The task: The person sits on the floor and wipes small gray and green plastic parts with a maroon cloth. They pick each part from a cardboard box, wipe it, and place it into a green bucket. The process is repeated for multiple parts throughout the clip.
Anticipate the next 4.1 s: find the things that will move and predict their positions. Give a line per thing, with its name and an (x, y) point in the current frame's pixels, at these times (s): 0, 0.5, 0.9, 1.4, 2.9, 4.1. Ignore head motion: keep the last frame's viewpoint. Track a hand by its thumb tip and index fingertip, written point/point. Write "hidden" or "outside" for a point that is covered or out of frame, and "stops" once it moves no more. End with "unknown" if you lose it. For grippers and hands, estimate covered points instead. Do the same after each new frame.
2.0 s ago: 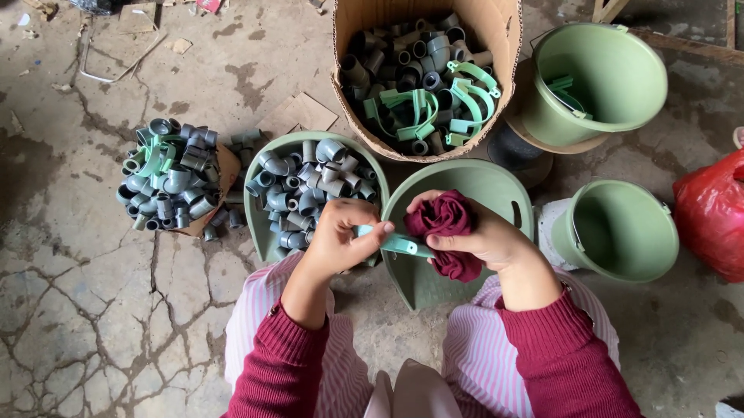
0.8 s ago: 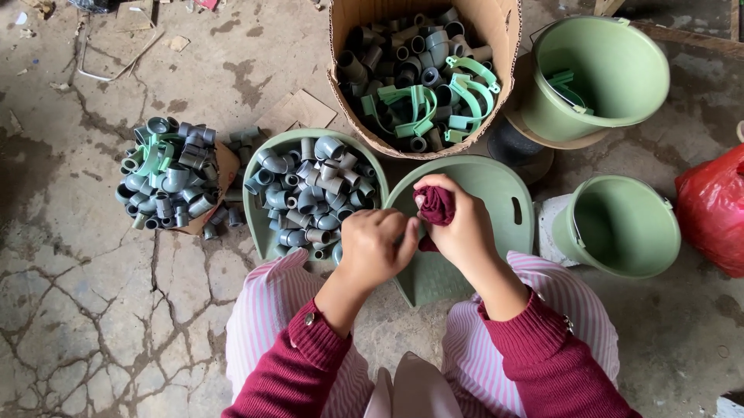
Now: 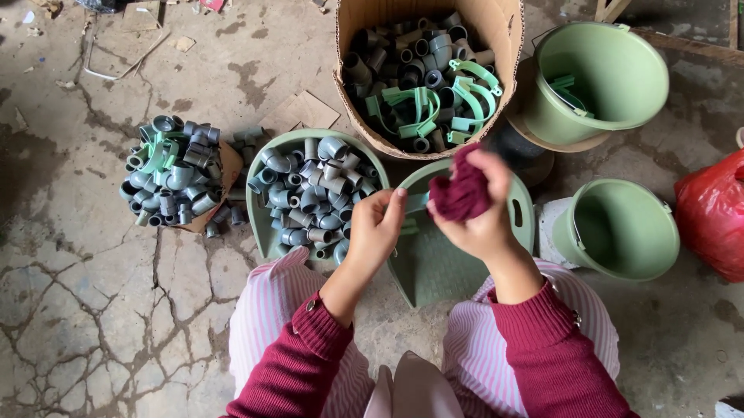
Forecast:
maroon cloth: (460, 192) (443, 192) (402, 220) (434, 182) (451, 194) (451, 190)
green plastic U-shaped clamp: (412, 207) (401, 216) (364, 195) (386, 195) (434, 195) (419, 181)
left hand: (399, 191)/(405, 217) (393, 187)/(382, 217) (330, 167)/(341, 185) (354, 182)/(364, 193) (413, 204)/(412, 188) (426, 223)/(416, 224)
right hand: (428, 198)/(474, 148) (427, 199)/(427, 166) (388, 221)/(394, 188) (434, 171)/(431, 153) (455, 178)/(428, 160) (438, 184)/(445, 201)

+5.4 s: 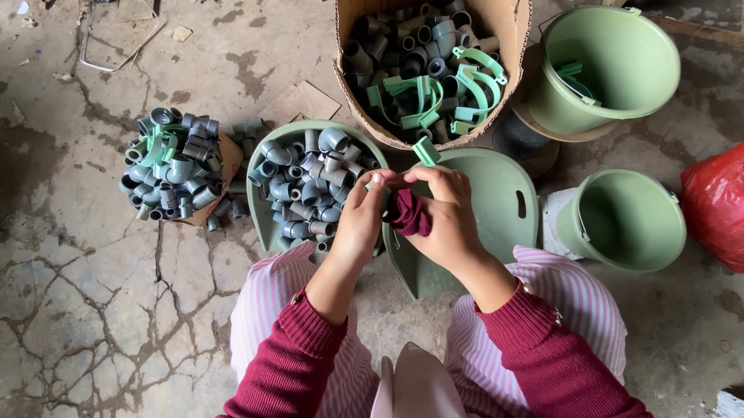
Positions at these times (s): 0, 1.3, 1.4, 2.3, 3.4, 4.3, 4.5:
maroon cloth: (408, 214) (411, 216) (400, 231) (403, 250) (582, 101) (423, 118) (424, 113)
green plastic U-shaped clamp: (407, 176) (398, 186) (380, 194) (375, 199) (636, 42) (582, 78) (582, 78)
green plastic U-shaped clamp: (414, 91) (414, 91) (414, 91) (414, 91) (414, 91) (424, 85) (426, 81)
left hand: (380, 172)/(395, 171) (380, 174)/(390, 182) (382, 162)/(393, 180) (342, 174)/(362, 187) (438, 188)/(423, 152) (433, 177)/(422, 143) (426, 178)/(414, 144)
right hand: (396, 214)/(406, 207) (406, 218)/(412, 209) (394, 231)/(402, 222) (391, 246)/(404, 240) (585, 86)/(616, 64) (406, 112)/(423, 125) (412, 112)/(423, 112)

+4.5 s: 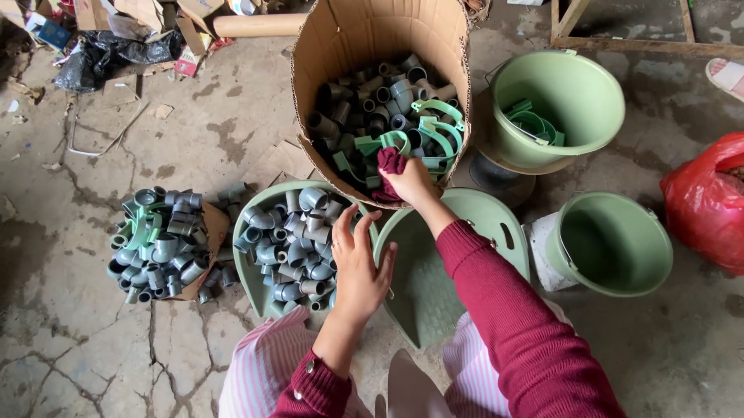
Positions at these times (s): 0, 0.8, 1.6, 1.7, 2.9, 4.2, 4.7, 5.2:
maroon cloth: (391, 172) (396, 171) (368, 264) (366, 282) (398, 267) (385, 286) (411, 266) (418, 257)
green plastic U-shaped clamp: (389, 140) (391, 140) (336, 227) (341, 238) (358, 256) (354, 245) (377, 240) (391, 225)
left hand: (394, 245)/(377, 215) (387, 242)/(373, 217) (289, 237)/(324, 200) (304, 229)/(329, 203) (324, 236)/(355, 227) (324, 237)/(360, 250) (379, 249)/(400, 232) (398, 276)/(389, 293)
right hand: (378, 174)/(390, 171) (382, 170)/(397, 170) (353, 261)/(342, 241) (356, 278)/(343, 260) (379, 259)/(384, 255) (362, 300)/(376, 283) (392, 254)/(397, 252) (397, 243)/(409, 242)

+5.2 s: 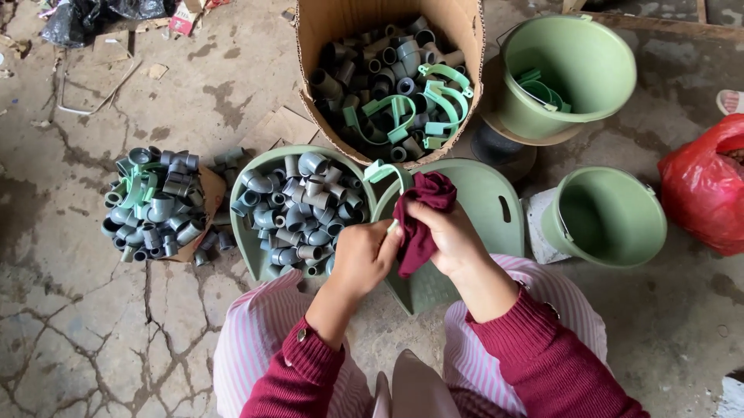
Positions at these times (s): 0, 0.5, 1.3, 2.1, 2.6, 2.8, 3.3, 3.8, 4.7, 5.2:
maroon cloth: (422, 215) (422, 215) (408, 230) (421, 233) (422, 220) (428, 230) (418, 253) (428, 232) (411, 216) (409, 219)
green plastic U-shaped clamp: (395, 183) (396, 189) (378, 203) (373, 239) (377, 244) (377, 246) (374, 240) (373, 235) (392, 202) (397, 208)
left hand: (402, 231)/(392, 249) (398, 252)/(392, 233) (383, 219)/(376, 253) (367, 215)/(350, 261) (384, 219)/(365, 267) (376, 231)/(346, 266) (385, 255)/(356, 278) (361, 232)/(349, 265) (371, 205)/(385, 228) (374, 215)/(389, 197)
right hand: (401, 200)/(414, 199) (401, 200)/(413, 206) (383, 223)/(393, 212) (395, 233)/(389, 219) (398, 215)/(413, 222) (402, 233)/(396, 224) (397, 269)/(393, 255) (409, 229)/(399, 227) (374, 221)/(376, 184) (382, 225)/(388, 231)

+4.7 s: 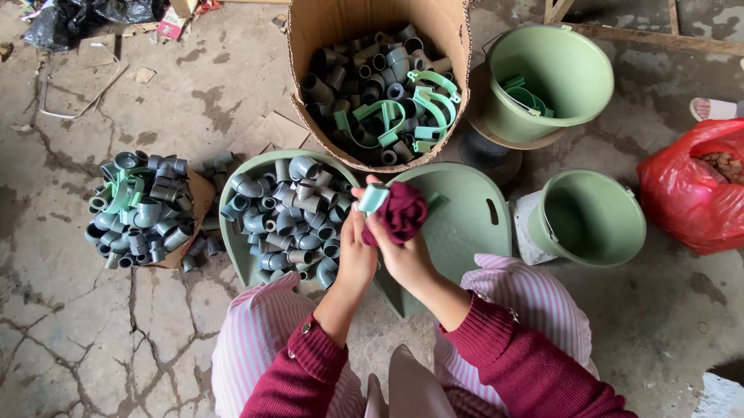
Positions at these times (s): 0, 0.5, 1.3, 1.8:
maroon cloth: (401, 212) (399, 217) (368, 287) (388, 278)
green plastic U-shaped clamp: (382, 200) (388, 206) (320, 242) (371, 253)
left hand: (362, 204)/(376, 226) (365, 212)/(380, 196) (316, 186)/(333, 206) (404, 256)/(386, 255)
right hand: (366, 218)/(367, 182) (373, 223)/(379, 229) (369, 282)/(370, 280) (384, 282)/(396, 267)

